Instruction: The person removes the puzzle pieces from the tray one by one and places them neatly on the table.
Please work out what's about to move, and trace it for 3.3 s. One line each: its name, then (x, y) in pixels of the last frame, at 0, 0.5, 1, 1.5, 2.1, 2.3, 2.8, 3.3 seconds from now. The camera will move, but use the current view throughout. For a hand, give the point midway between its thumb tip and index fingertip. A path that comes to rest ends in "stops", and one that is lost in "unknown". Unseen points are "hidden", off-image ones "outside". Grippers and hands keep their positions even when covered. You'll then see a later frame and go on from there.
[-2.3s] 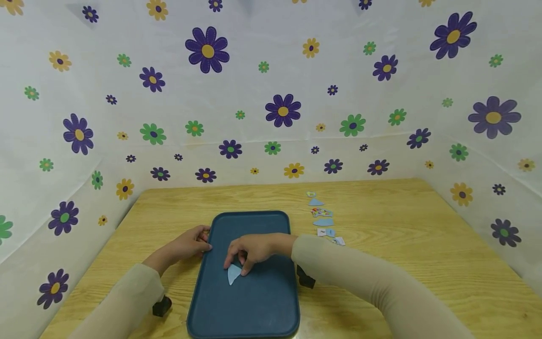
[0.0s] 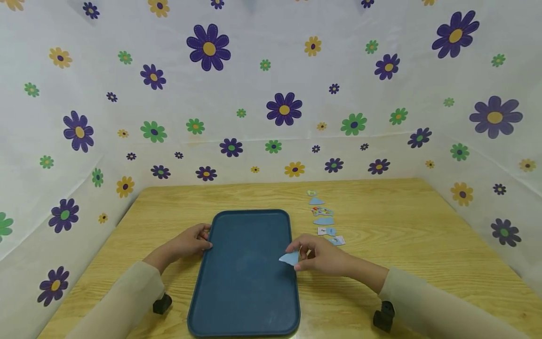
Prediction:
light blue pointed puzzle piece: (290, 259) (317, 257) (334, 260) (336, 268) (337, 272) stops
right hand: (290, 256) (317, 256) (333, 259) (336, 266) (335, 270) stops

